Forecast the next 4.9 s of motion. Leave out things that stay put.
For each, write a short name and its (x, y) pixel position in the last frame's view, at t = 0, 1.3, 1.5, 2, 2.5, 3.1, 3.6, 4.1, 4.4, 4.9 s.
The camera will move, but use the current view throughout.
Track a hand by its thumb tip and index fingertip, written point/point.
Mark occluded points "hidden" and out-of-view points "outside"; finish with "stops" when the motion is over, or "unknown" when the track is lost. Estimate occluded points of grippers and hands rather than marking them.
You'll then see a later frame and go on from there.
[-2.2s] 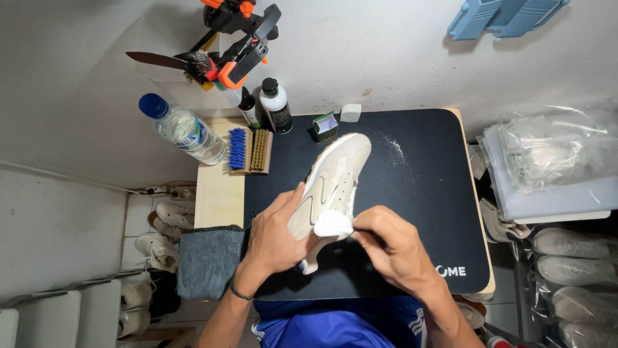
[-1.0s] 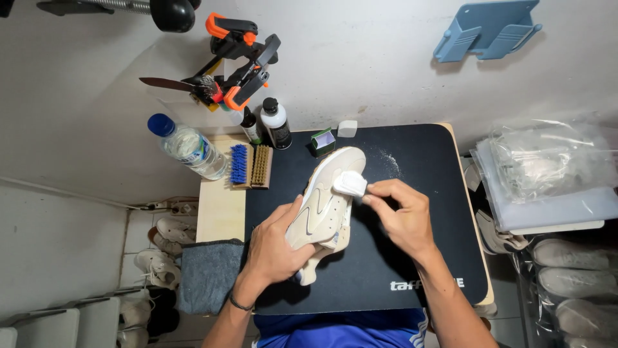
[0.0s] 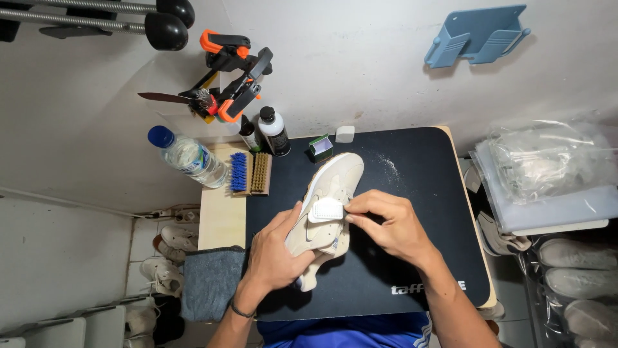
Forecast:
cream sneaker with blue heel: (324, 215) (324, 214) (324, 213) (323, 212) (323, 214) (323, 213) (322, 215) (322, 225) stops
white-headed suede brush with grey handle: (342, 211) (343, 226) (357, 198) (339, 224) (326, 251) (347, 216) (370, 184) (360, 198) (360, 195) (386, 183)
left hand: (317, 250)/(298, 202) (314, 250)/(299, 202) (311, 250)/(298, 202) (308, 253)/(297, 201) (313, 258)/(298, 201) (308, 253)/(296, 202) (306, 253)/(297, 202) (296, 247)/(310, 213) (299, 250)/(317, 227) (297, 250)/(313, 243)
right hand: (348, 218)/(346, 211) (348, 232)/(345, 224) (360, 207)/(361, 200) (345, 231)/(343, 226) (333, 253)/(330, 249) (350, 224)/(349, 215) (370, 191)/(372, 181) (359, 204)/(361, 195) (363, 203)/(364, 194) (384, 188)/(386, 181)

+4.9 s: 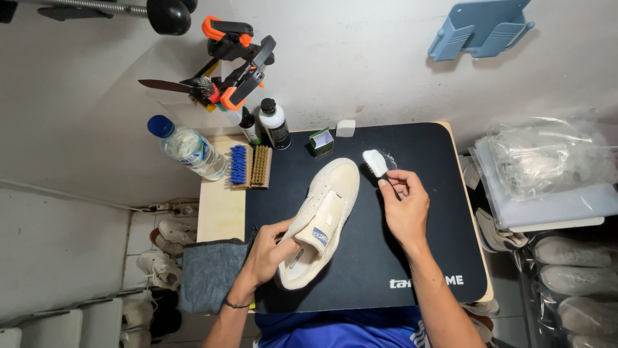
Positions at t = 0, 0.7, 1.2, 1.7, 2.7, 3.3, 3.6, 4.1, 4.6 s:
cream sneaker with blue heel: (320, 220) (311, 205) stops
white-headed suede brush with grey handle: (385, 178) (346, 213) (338, 206) (332, 226) (326, 231) (336, 198) (327, 228) (321, 237) (321, 233)
left hand: (296, 244)/(312, 237) (299, 243)/(286, 200) (301, 244)/(286, 199) (311, 243)/(287, 198) (315, 245)/(286, 198) (301, 245)/(286, 198) (314, 241)/(286, 197) (316, 247)/(287, 197) (312, 243)/(286, 197)
right hand: (383, 183)/(386, 176) (349, 222)/(346, 211) (341, 213)/(339, 206) (336, 231)/(333, 222) (331, 237)/(325, 229) (342, 202)/(338, 197) (331, 233)/(327, 225) (327, 243)/(323, 235) (326, 241)/(324, 232)

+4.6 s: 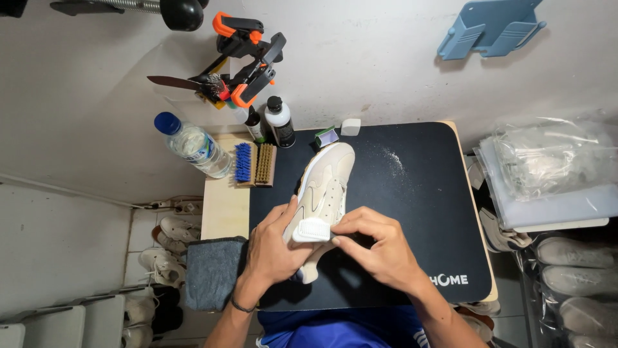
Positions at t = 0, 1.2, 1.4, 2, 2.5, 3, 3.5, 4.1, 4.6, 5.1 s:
cream sneaker with blue heel: (321, 204) (323, 205) (323, 206) (322, 207) (322, 207) (323, 207) (323, 206) (319, 215) (323, 223) (321, 222)
white-headed suede brush with grey handle: (329, 232) (332, 242) (343, 214) (362, 183) (348, 209) (335, 238) (340, 221) (419, 193) (424, 182) (430, 199)
left hand: (319, 241)/(293, 195) (316, 251)/(297, 198) (312, 249)/(296, 198) (313, 246)/(295, 198) (313, 248)/(295, 199) (316, 251)/(297, 198) (312, 246)/(295, 198) (298, 246)/(307, 208) (303, 246)/(304, 249) (302, 240)/(290, 248)
right hand: (334, 240)/(332, 231) (337, 248)/(333, 241) (348, 219)/(345, 211) (364, 192)/(364, 183) (353, 219)/(350, 208) (339, 242)/(336, 237) (345, 224)/(340, 216) (425, 198)/(424, 190) (407, 198)/(406, 184) (361, 198)/(356, 164)

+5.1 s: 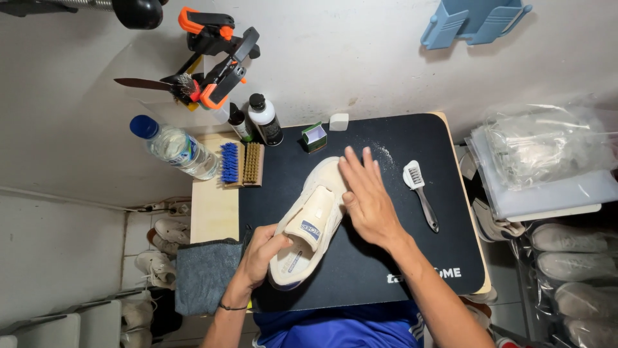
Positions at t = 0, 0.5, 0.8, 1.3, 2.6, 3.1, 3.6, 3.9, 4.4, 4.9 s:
cream sneaker with blue heel: (309, 220) (291, 211) (297, 217) (299, 217) (321, 215) (317, 217) (317, 214) (314, 215) (313, 216) (310, 216)
left hand: (290, 240)/(278, 248) (266, 237)/(279, 233) (274, 240)/(283, 242) (278, 241)/(277, 248) (300, 236)/(316, 223) (300, 235)/(305, 204) (301, 228)/(313, 187) (306, 219)/(313, 193) (298, 223)/(300, 198) (291, 229)/(291, 209)
right hand: (347, 195)/(342, 160) (331, 238)/(320, 212) (334, 196)/(331, 164) (337, 173)/(340, 145) (363, 177)/(379, 151) (357, 180)/(367, 153) (364, 185)/(359, 165) (339, 225)/(330, 198) (330, 242)/(328, 207) (315, 242)/(326, 228)

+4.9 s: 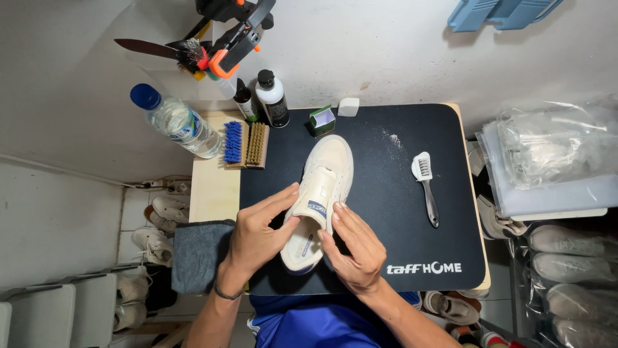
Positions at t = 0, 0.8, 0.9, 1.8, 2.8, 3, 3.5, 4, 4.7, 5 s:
cream sneaker with blue heel: (317, 203) (314, 203) (314, 203) (323, 211) (324, 211) (325, 212) stops
left hand: (297, 214)/(298, 194) (290, 175)/(314, 154) (291, 167)/(314, 149) (311, 199)/(306, 175) (330, 210)/(310, 163) (324, 196)/(299, 165) (349, 216)/(307, 164) (349, 248)/(303, 164) (350, 236)/(303, 165) (350, 249)/(303, 163)
right hand: (320, 229)/(333, 216) (346, 191)/(347, 161) (351, 181)/(350, 154) (358, 199)/(355, 182) (356, 201)/(353, 180) (356, 203)/(353, 181) (361, 204)/(356, 180) (359, 201)/(353, 178) stops

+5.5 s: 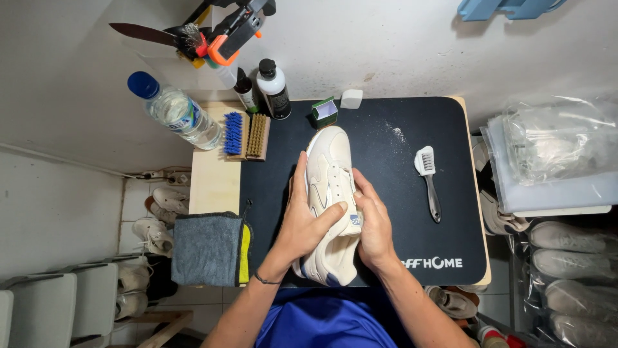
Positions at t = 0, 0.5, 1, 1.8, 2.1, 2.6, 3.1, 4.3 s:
cream sneaker with blue heel: (329, 205) (330, 205) (323, 209) (364, 180) (344, 195) (335, 191) (327, 187) (330, 202)
left hand: (345, 208)/(301, 153) (318, 187)/(304, 155) (292, 174)/(286, 160) (313, 202)/(275, 164) (368, 239)/(356, 159) (348, 222)/(350, 171) (345, 213)/(342, 177) (368, 159)/(347, 180)
right hand: (356, 196)/(350, 172) (358, 195)/(354, 172) (358, 205)/(344, 175) (404, 211)/(406, 151) (405, 202)/(380, 155) (397, 169)/(360, 159) (380, 172)/(367, 151) (377, 183)/(386, 153)

